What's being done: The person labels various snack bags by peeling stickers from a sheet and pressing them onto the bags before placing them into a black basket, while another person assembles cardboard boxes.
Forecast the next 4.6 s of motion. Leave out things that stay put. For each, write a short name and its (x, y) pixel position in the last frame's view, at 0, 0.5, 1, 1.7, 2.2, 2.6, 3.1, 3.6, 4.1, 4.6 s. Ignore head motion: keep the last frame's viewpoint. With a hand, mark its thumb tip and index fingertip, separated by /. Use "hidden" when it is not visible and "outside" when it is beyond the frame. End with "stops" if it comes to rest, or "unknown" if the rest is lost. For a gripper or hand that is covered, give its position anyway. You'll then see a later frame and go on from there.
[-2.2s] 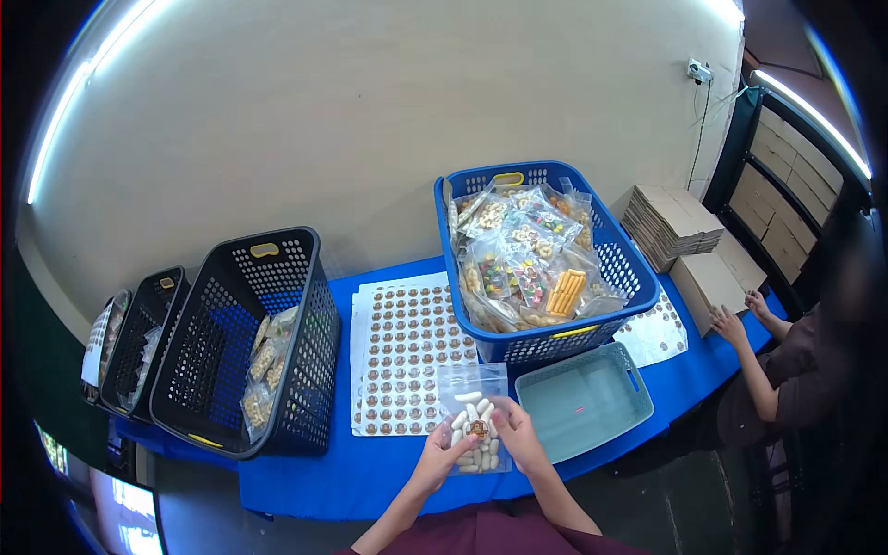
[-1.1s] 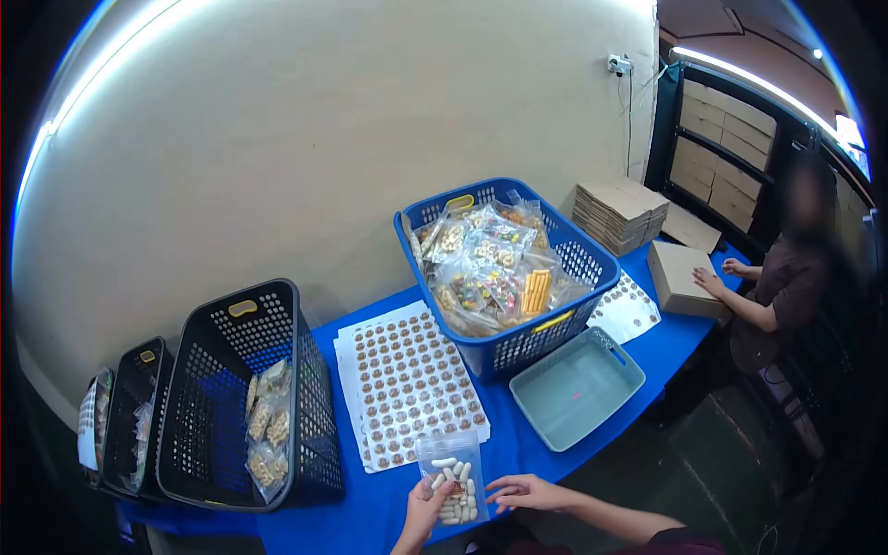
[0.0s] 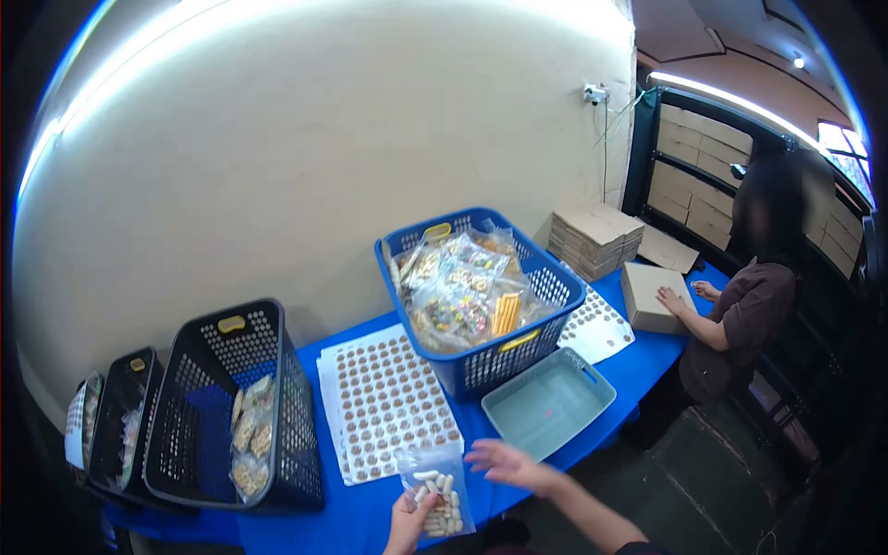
clear zip bag of white oblong snacks: (436, 493) (530, 432) (563, 397) (561, 386) (557, 364) (544, 382) (505, 403) (422, 434) (410, 452) (361, 475)
left hand: (434, 496)/(433, 487) (528, 433)/(526, 427) (564, 407)/(558, 397) (552, 386)/(553, 385) (556, 363)/(551, 360) (549, 389)/(539, 382) (497, 418)/(488, 410) (412, 436)/(406, 428) (410, 462)/(402, 445) (362, 485)/(355, 470)
right hand: (488, 477)/(475, 447) (538, 429)/(533, 426) (569, 399)/(564, 395) (565, 386)/(559, 381) (563, 373)/(556, 361) (552, 387)/(543, 379) (512, 404)/(506, 393) (429, 451)/(429, 426) (472, 468)/(457, 456) (510, 390)/(512, 341)

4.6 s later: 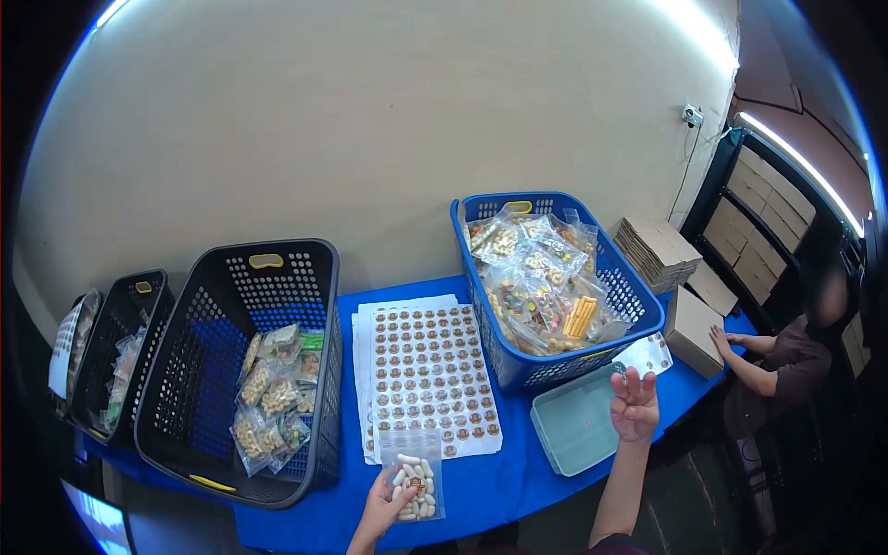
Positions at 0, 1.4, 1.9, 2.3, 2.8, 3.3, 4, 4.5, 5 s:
clear zip bag of white oblong snacks: (413, 477) (559, 417) (571, 419) (572, 446) (494, 409) (544, 418) (598, 401) (595, 431) (542, 404)
left hand: (415, 490)/(405, 469) (611, 421)/(605, 409) (613, 392)/(612, 398) (620, 418)/(614, 422) (528, 384)/(527, 381) (586, 384)/(585, 393) (663, 408)/(666, 385) (649, 412)/(645, 412) (601, 368)/(600, 378)
right hand: (624, 419)/(650, 373) (615, 433)/(611, 417) (641, 425)/(637, 408) (633, 427)/(631, 427) (630, 431)/(627, 431) (654, 382)/(644, 376) (654, 399)/(647, 394) (659, 416)/(661, 415) (655, 421)/(654, 421)

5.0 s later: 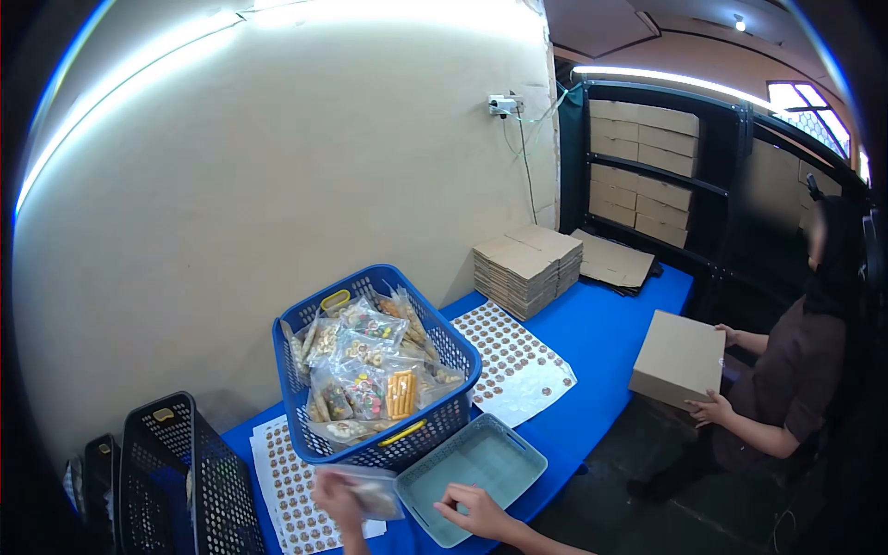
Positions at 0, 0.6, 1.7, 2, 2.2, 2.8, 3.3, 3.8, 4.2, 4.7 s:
clear zip bag of white oblong snacks: (364, 493) (423, 445) (433, 391) stops
clear zip bag of multicolored candies: hidden hidden hidden (225, 543) (225, 543) (225, 543) (228, 538) (200, 513) (171, 480) outside
left hand: (326, 470)/(341, 477) (346, 476)/(345, 460) (265, 551)/(267, 544) (189, 550)/(190, 546) (155, 536)/(156, 531) (206, 501)/(206, 497) outside/(243, 544) (220, 525)/(217, 512) (162, 476)/(157, 465) outside
right hand: (439, 508)/(447, 505) (446, 489)/(436, 487) (366, 492)/(363, 487) (346, 542)/(344, 542) (359, 550)/(364, 544) outside outside/(366, 553) outside/(369, 554) outside/(369, 554) outside

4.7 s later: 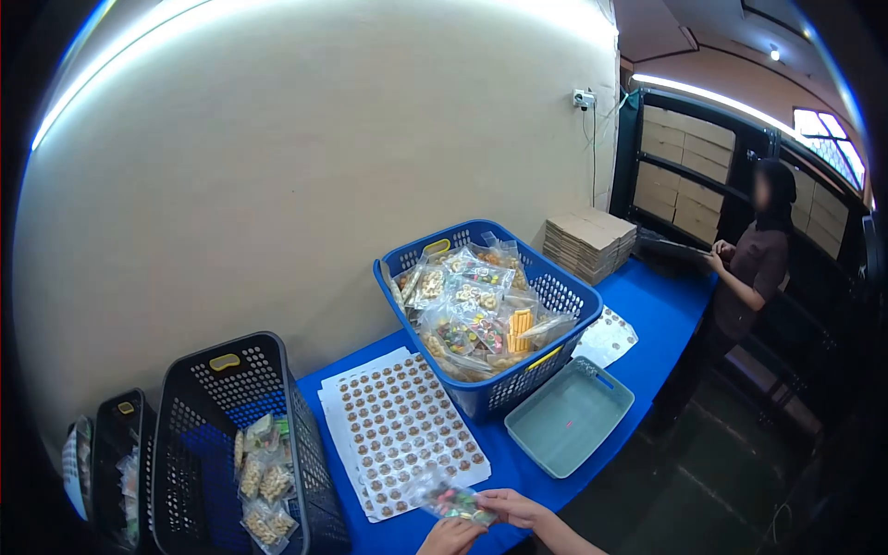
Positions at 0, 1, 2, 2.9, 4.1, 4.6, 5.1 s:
clear zip bag of multicolored candies: (451, 501) (242, 500) (243, 515) (243, 516) (316, 491) (364, 513) (368, 537)
round brown label sticker: hidden hidden hidden hidden hidden (429, 472) (386, 542)
left hand: (474, 540)/(486, 527) (241, 505)/(236, 502) (242, 524)/(231, 514) (241, 524)/(231, 514) (336, 482)/(337, 463) (382, 506)/(379, 490) (372, 538)/(381, 527)
right hand: (485, 497)/(472, 501) (466, 535)/(468, 511) (458, 490)/(457, 480) (444, 491)/(443, 487) (442, 473)/(443, 470) (433, 474)/(432, 464) (393, 537)/(389, 526)

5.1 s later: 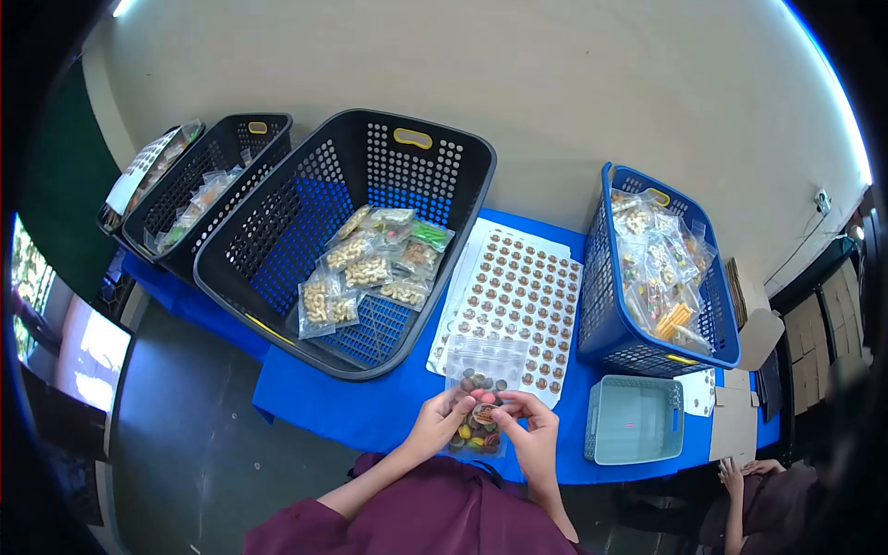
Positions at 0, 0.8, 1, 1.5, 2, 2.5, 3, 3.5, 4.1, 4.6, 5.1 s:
clear zip bag of multicolored candies: (480, 398) (491, 390) (498, 393) (499, 390) (501, 392) (514, 387) (583, 389) (650, 401) (682, 420) (676, 411) (672, 422)
round brown label sticker: (484, 413) (503, 413) (504, 407) (502, 404) (501, 400) (512, 397) (583, 399) (648, 408) (681, 426) (675, 418) (672, 426)
left hand: (470, 399)/(480, 393) (480, 377)/(493, 383) (489, 381)/(499, 386) (490, 386)/(496, 386) (501, 407)/(503, 390) (506, 392)/(510, 383) (578, 405)/(577, 387) (645, 417)/(645, 399) (680, 422)/(677, 419) (667, 424)/(661, 422) (672, 423)/(664, 424)
right hand: (497, 413)/(502, 400) (514, 414)/(529, 409) (516, 406)/(528, 399) (511, 402)/(526, 392) (516, 400)/(535, 392) (514, 412)/(531, 388) (596, 397)/(595, 393) (660, 399)/(659, 406) (690, 421)/(689, 421) (687, 418)/(679, 409) (674, 434)/(673, 422)

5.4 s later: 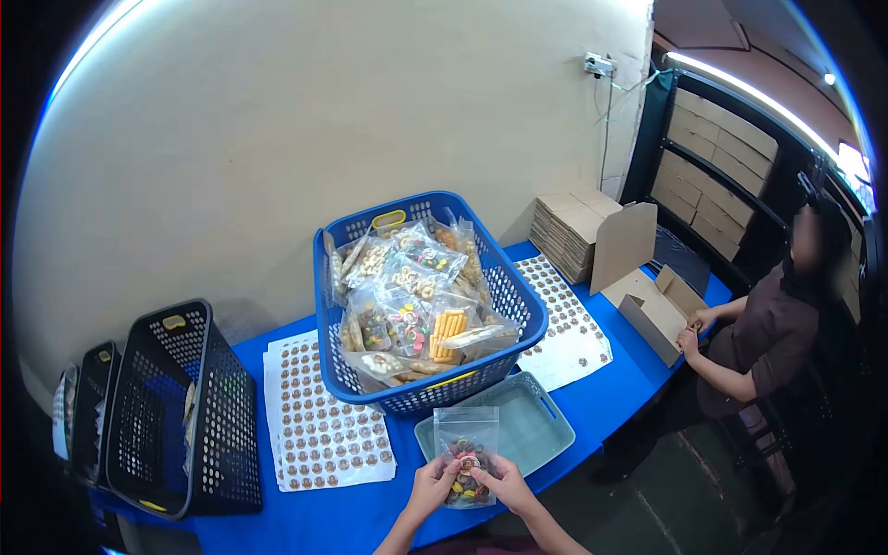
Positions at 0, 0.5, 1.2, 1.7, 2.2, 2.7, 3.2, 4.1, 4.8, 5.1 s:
clear zip bag of multicolored candies: (466, 459) (438, 472) (325, 538) outside outside outside outside outside (301, 517) (321, 469)
round brown label sticker: (468, 463) (438, 476) (326, 547) hidden hidden hidden hidden hidden (304, 521) (320, 471)
left hand: (459, 464)/(460, 461) (429, 481)/(428, 467) (298, 515)/(313, 519) outside (246, 554)/outside outside (232, 551)/outside outside (298, 524)/(309, 518) (323, 495)/(323, 482)
right hand: (474, 470)/(469, 456) (438, 470)/(436, 465) outside/(349, 529) outside outside outside outside outside (336, 546)/(337, 548) (350, 504)/(350, 509)

